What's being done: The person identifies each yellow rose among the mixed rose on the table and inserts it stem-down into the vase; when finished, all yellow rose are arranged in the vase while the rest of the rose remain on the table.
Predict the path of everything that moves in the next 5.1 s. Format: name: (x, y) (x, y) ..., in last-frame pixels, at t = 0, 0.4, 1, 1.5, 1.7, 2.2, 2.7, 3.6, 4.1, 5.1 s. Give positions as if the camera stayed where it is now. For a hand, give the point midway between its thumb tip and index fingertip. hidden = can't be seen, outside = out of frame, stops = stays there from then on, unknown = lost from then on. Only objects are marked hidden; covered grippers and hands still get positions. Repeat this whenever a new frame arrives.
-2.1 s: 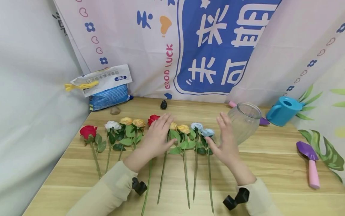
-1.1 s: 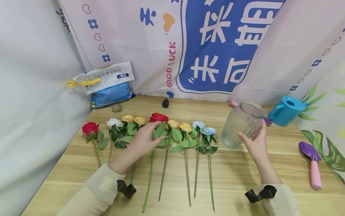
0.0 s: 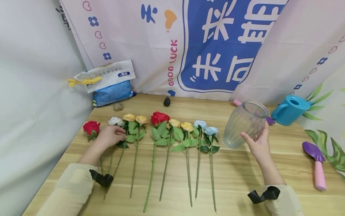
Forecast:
yellow rose: (125, 145) (126, 145) (131, 146) (132, 146) (131, 146) (132, 131) (172, 88) (248, 75) (248, 98) (249, 108)
left hand: (122, 134) (124, 135) (130, 136) (130, 133) (129, 132) (131, 117) (167, 73) (244, 54) (248, 88) (243, 96)

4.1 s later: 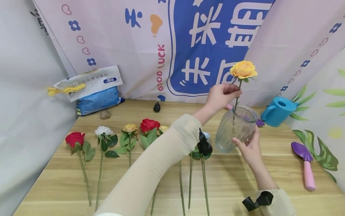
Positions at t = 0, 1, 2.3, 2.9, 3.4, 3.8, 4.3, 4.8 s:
yellow rose: (237, 102) (238, 113) stops
yellow rose: (130, 154) (130, 154) (130, 154) (127, 159) (124, 156) (130, 134) (164, 97) (219, 55)
left hand: (236, 92) (232, 100) (120, 151) (124, 152) (124, 146) (129, 129) (162, 95) (216, 56)

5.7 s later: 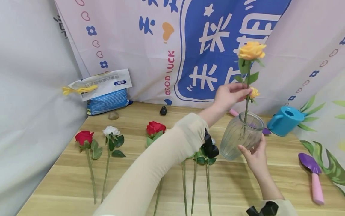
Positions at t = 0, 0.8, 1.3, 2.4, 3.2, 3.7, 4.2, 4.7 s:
yellow rose: (248, 91) (252, 111) (256, 126) stops
yellow rose: (161, 185) (161, 185) (161, 185) (161, 185) (161, 185) (165, 160) stops
left hand: (245, 89) (245, 113) (247, 114) (169, 114) (158, 155) stops

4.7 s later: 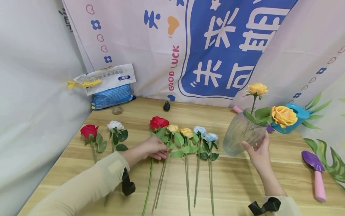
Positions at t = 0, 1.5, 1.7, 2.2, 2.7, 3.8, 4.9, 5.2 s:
yellow rose: (166, 155) (197, 105) (207, 89) (226, 57) (240, 59) (247, 104) (250, 113) (249, 118)
left hand: (163, 150) (195, 95) (204, 80) (223, 49) (236, 53) (242, 104) (244, 101) (235, 103)

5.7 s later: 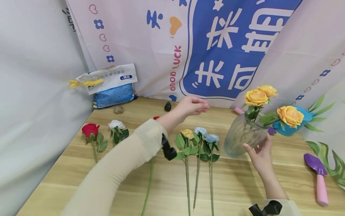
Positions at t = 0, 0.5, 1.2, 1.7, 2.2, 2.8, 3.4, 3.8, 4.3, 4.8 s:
yellow rose: (187, 162) (187, 162) (187, 162) (186, 161) (184, 162) (187, 143) (220, 63) (238, 65) (246, 81) (255, 96)
left hand: (203, 106) (173, 147) (183, 158) (181, 156) (180, 156) (186, 136) (220, 68) (236, 66) (244, 84) (251, 102)

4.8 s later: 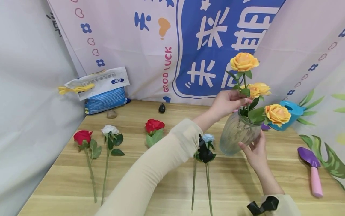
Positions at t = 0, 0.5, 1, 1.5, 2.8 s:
yellow rose: (246, 94) (240, 97) (237, 96) (245, 94) (255, 111)
left hand: (243, 100) (237, 99) (236, 94) (243, 98) (248, 101)

